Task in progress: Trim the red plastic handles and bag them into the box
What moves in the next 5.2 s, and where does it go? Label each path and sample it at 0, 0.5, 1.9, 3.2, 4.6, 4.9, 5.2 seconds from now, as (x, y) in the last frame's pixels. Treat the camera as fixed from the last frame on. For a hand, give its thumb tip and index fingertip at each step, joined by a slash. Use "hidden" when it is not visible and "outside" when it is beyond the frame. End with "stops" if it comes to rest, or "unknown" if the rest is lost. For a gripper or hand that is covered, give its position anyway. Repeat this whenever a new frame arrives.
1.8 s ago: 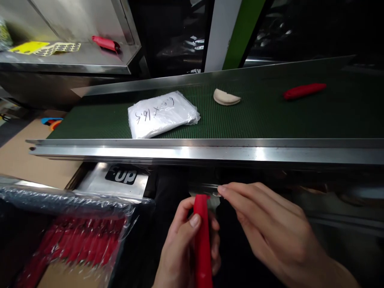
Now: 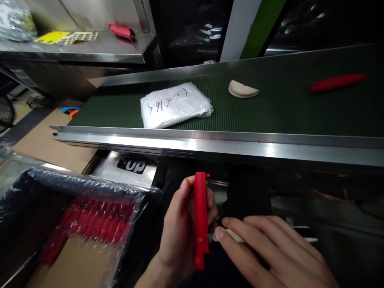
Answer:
red plastic handle: (201, 220) (198, 216) (206, 231) (216, 245) (247, 112) stops
red plastic handle: (337, 82) (337, 82) (337, 82) (337, 82) (318, 105) (224, 178) (203, 188)
slim utility knife: (246, 238) hidden (256, 202) (272, 203) outside (359, 175) (269, 209)
left hand: (189, 180)/(207, 187) (208, 186)/(204, 188) (223, 223)/(228, 210) (218, 223)/(236, 224) (257, 113)/(240, 103) (203, 173)/(191, 159) (179, 183)/(180, 179)

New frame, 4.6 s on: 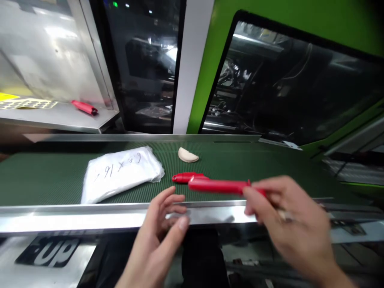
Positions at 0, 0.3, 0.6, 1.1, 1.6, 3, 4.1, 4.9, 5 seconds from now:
red plastic handle: (227, 187) outside outside outside outside outside outside outside outside
slim utility knife: (287, 217) (246, 268) outside outside outside hidden (226, 279) outside outside
left hand: (181, 207)/(175, 190) outside/(126, 259) outside outside outside/(93, 287) (171, 265)/(171, 253) outside outside/(177, 281) (161, 287)/(176, 277)

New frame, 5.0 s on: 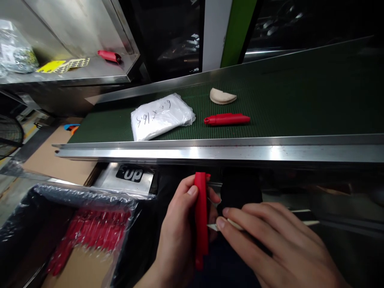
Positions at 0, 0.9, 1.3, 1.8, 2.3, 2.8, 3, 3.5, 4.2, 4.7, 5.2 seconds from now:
red plastic handle: (202, 220) (196, 228) (198, 233) (201, 234) (203, 244) (203, 254) (207, 264) (206, 281) outside (182, 224) (183, 221)
slim utility knife: (257, 225) (238, 196) (252, 197) (252, 196) (244, 207) (248, 201) (256, 196) (250, 204) (272, 186) (232, 251) (234, 246)
left hand: (196, 186)/(209, 183) (218, 210)/(205, 202) (223, 219)/(207, 207) (224, 222)/(210, 208) (223, 234)/(218, 217) (224, 250)/(221, 228) (216, 240)/(227, 229) (205, 237)/(240, 262) (210, 243)/(247, 270) (171, 188)/(188, 180) (171, 187)/(188, 180)
right hand: (254, 236)/(220, 227) (252, 213)/(231, 201) (241, 213)/(220, 200) (244, 211)/(224, 199) (249, 224)/(225, 211) (251, 218)/(228, 205) (259, 216)/(238, 203) (254, 233)/(223, 228) (274, 216)/(253, 209) (218, 273)/(198, 270) (229, 266)/(203, 263)

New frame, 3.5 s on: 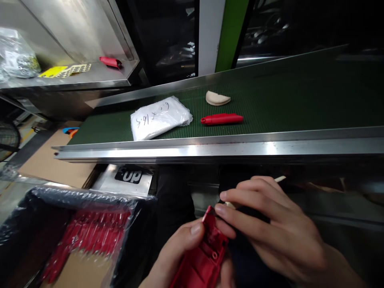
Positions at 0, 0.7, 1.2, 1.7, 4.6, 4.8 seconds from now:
red plastic handle: (203, 256) (210, 266) (181, 213) (182, 211) hidden hidden
slim utility knife: (246, 198) (266, 180) (227, 243) (229, 238) (285, 114) (285, 114)
left hand: (202, 220)/(233, 239) (207, 226)/(241, 249) (170, 180)/(186, 174) (170, 180)/(186, 173) unknown
right hand: (247, 217)/(218, 212) (263, 200)/(243, 191) (214, 253)/(196, 252) (225, 248)/(201, 244) unknown

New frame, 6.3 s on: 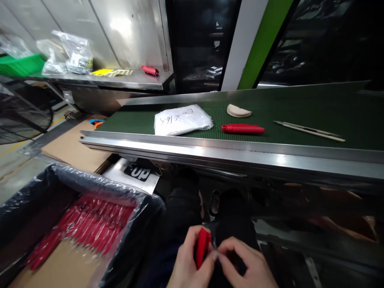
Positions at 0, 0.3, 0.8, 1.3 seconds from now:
red plastic handle: (203, 247) (185, 216) (198, 183) (197, 193)
small clear plastic bag: (214, 246) (201, 213) (192, 203) (189, 188)
left hand: (216, 250)/(211, 236) (192, 217)/(188, 204) (183, 199)/(184, 186) (183, 183)/(184, 187)
right hand: (222, 250)/(220, 257) (214, 219)/(208, 219) (216, 187)/(212, 185) (222, 210)/(208, 206)

